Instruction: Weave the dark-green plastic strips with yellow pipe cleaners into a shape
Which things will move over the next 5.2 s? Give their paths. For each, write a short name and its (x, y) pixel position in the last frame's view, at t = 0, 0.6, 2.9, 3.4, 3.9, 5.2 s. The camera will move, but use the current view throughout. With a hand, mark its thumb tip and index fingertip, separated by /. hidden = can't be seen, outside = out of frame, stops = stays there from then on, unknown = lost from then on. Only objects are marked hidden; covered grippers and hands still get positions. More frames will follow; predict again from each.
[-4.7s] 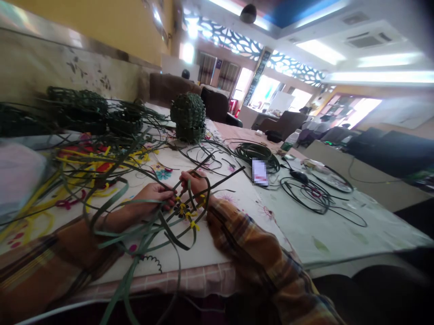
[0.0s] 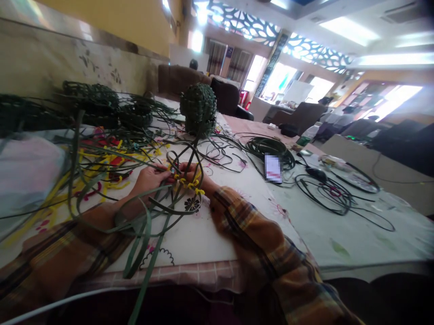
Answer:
dark-green strip weaving with yellow pipe cleaner ties: (184, 183) (181, 186) (173, 199) (172, 198) (171, 199) (173, 195)
right hand: (172, 174)/(179, 173) (189, 184)/(192, 183) (171, 186)/(170, 185) (170, 188)/(170, 183) (173, 186)/(170, 184) (177, 180)/(175, 179)

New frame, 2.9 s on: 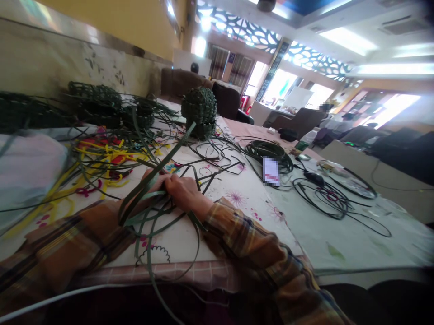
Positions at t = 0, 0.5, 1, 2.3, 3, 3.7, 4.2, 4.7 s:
right hand: (170, 185)/(169, 185) (169, 187)/(169, 183) (172, 186)/(169, 184) (176, 180)/(174, 178) (176, 179)/(173, 177) (177, 173)/(177, 179) (169, 186)/(163, 186) (176, 177)/(174, 179)

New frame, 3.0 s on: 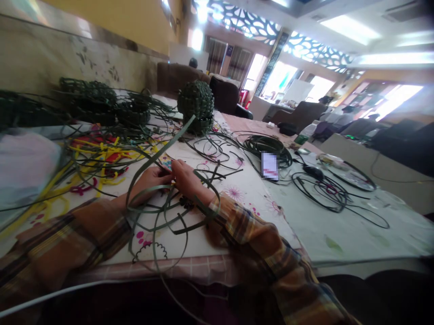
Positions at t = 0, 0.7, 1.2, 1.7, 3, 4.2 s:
right hand: (172, 176)/(170, 173) (173, 170)/(174, 175) (165, 183)/(160, 183) (173, 173)/(171, 176) (178, 181)/(177, 180) (177, 177)/(177, 180)

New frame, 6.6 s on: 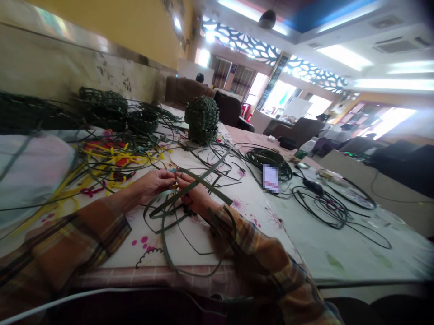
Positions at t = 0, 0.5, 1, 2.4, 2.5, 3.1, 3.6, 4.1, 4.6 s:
dark-green strip weaving with yellow pipe cleaner ties: (179, 195) (179, 199) (186, 207) stops
right hand: (174, 178)/(171, 180) (173, 178)/(176, 189) (172, 179)/(178, 190) (182, 175)/(183, 192) (182, 174)/(184, 192) (174, 178)/(184, 186) (174, 177)/(183, 184) (176, 176)/(183, 183) (179, 176)/(185, 183)

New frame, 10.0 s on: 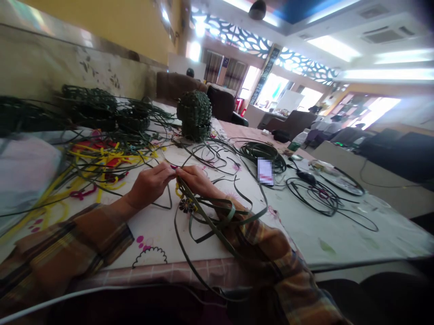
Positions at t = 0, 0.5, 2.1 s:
dark-green strip weaving with yellow pipe cleaner ties: (186, 198) (188, 199) (177, 181)
left hand: (177, 176)/(177, 177) (182, 179)/(179, 176) (168, 169)/(162, 171)
right hand: (176, 169)/(184, 182) (174, 174)/(180, 186) (188, 173)/(186, 177)

